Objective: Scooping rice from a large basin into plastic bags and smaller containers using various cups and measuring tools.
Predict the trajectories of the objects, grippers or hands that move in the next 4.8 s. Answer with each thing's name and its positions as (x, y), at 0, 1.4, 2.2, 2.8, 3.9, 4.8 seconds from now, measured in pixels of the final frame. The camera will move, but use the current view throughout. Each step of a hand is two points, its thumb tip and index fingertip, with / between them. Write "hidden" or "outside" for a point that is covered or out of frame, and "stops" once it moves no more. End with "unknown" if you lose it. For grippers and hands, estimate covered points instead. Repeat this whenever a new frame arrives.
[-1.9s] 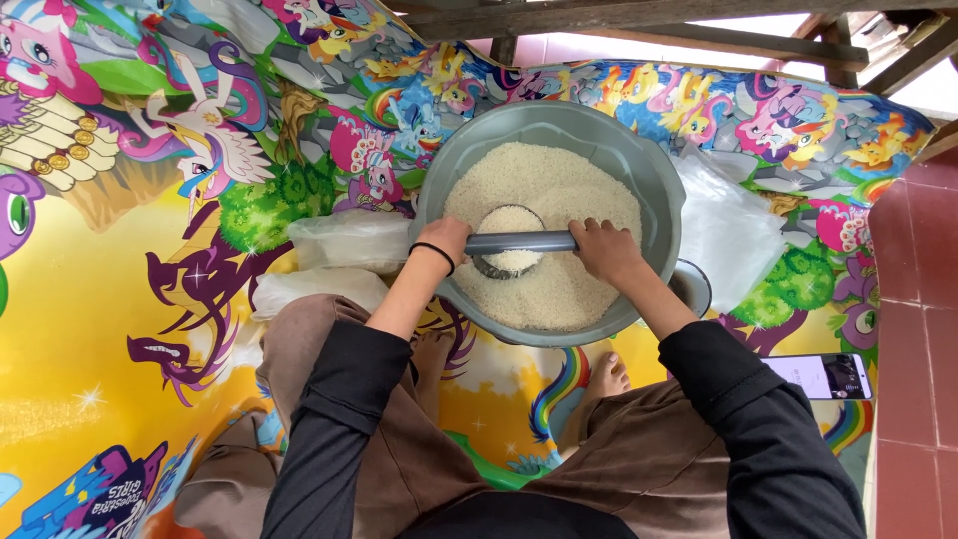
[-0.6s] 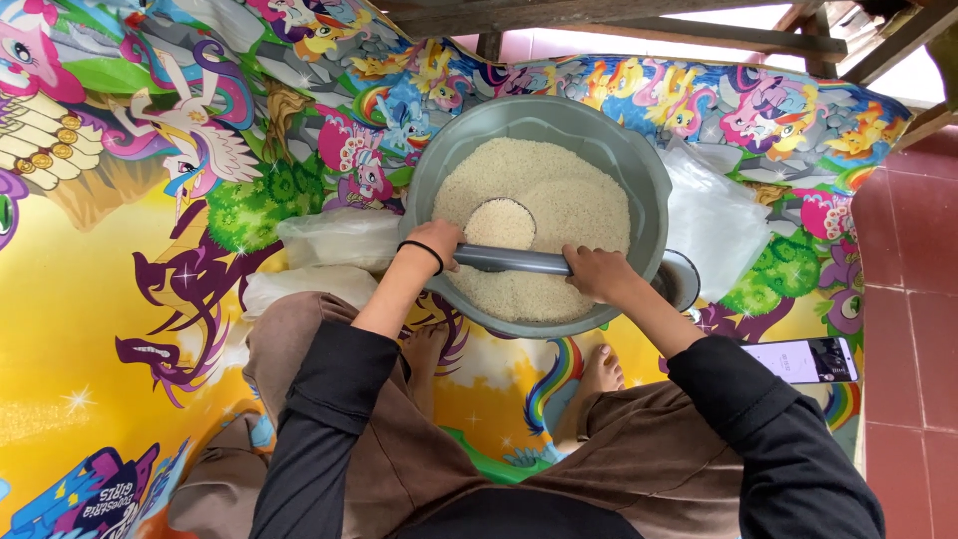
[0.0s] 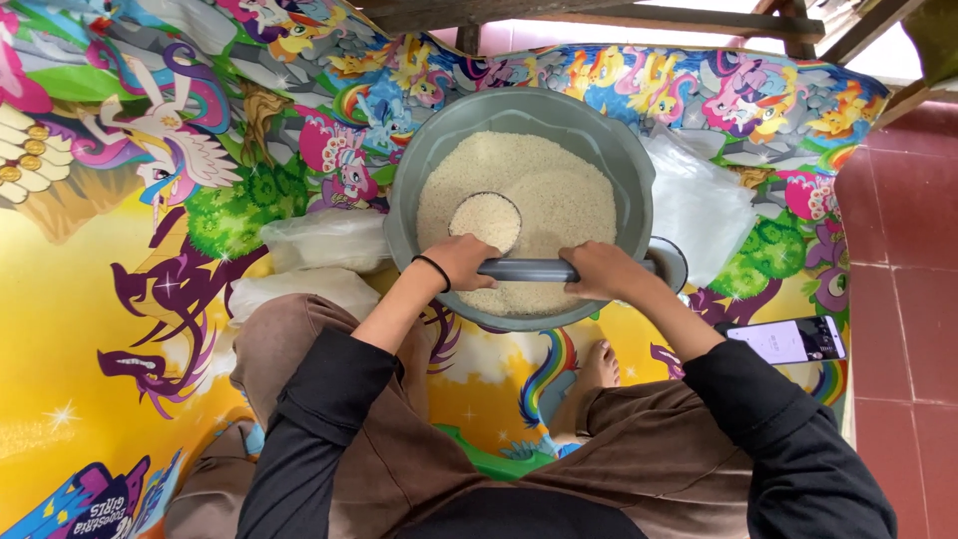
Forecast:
gray plastic pipe: (527, 269) (676, 284) (690, 288) stops
translucent plastic bag: (699, 211) (699, 211) (699, 211) (699, 211) (689, 203) (726, 178)
left hand: (494, 283)/(495, 256) (501, 317)/(488, 322) (496, 327)/(495, 323) stops
right hand: (574, 283)/(570, 268) (668, 317)/(681, 301) (708, 255)/(729, 259) (698, 265)/(718, 262) (709, 254)/(709, 258) (765, 201)/(768, 200)

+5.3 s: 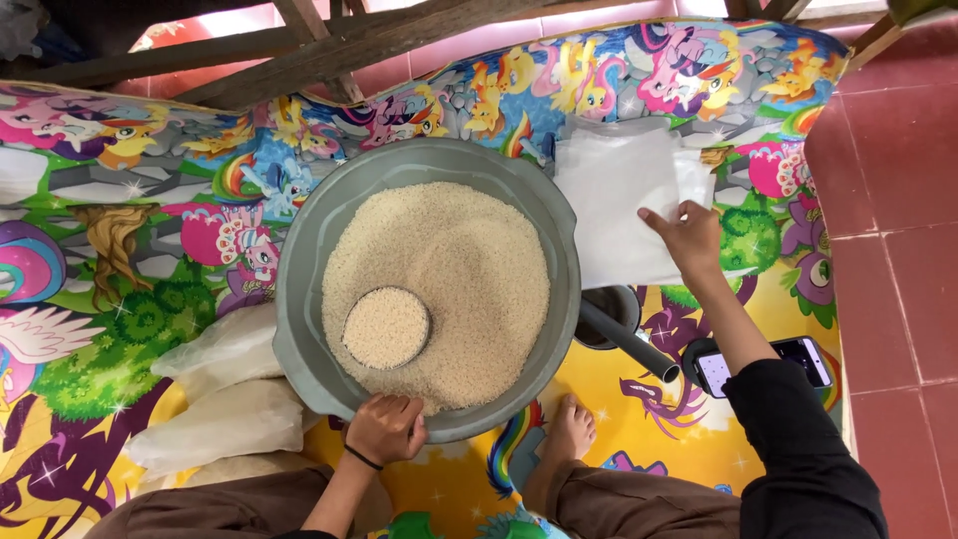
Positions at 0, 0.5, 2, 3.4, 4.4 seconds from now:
translucent plastic bag: (624, 205) (663, 157) (414, 311) (380, 131) (412, 175)
left hand: (417, 413)/(415, 409) (416, 407)/(412, 407) (464, 461)/(439, 427) (265, 253)/(232, 212) (275, 231)/(257, 233)
right hand: (645, 211)/(669, 227) (650, 222)/(662, 221) (436, 348)/(435, 279) (504, 207)/(517, 231) (463, 252)/(466, 267)

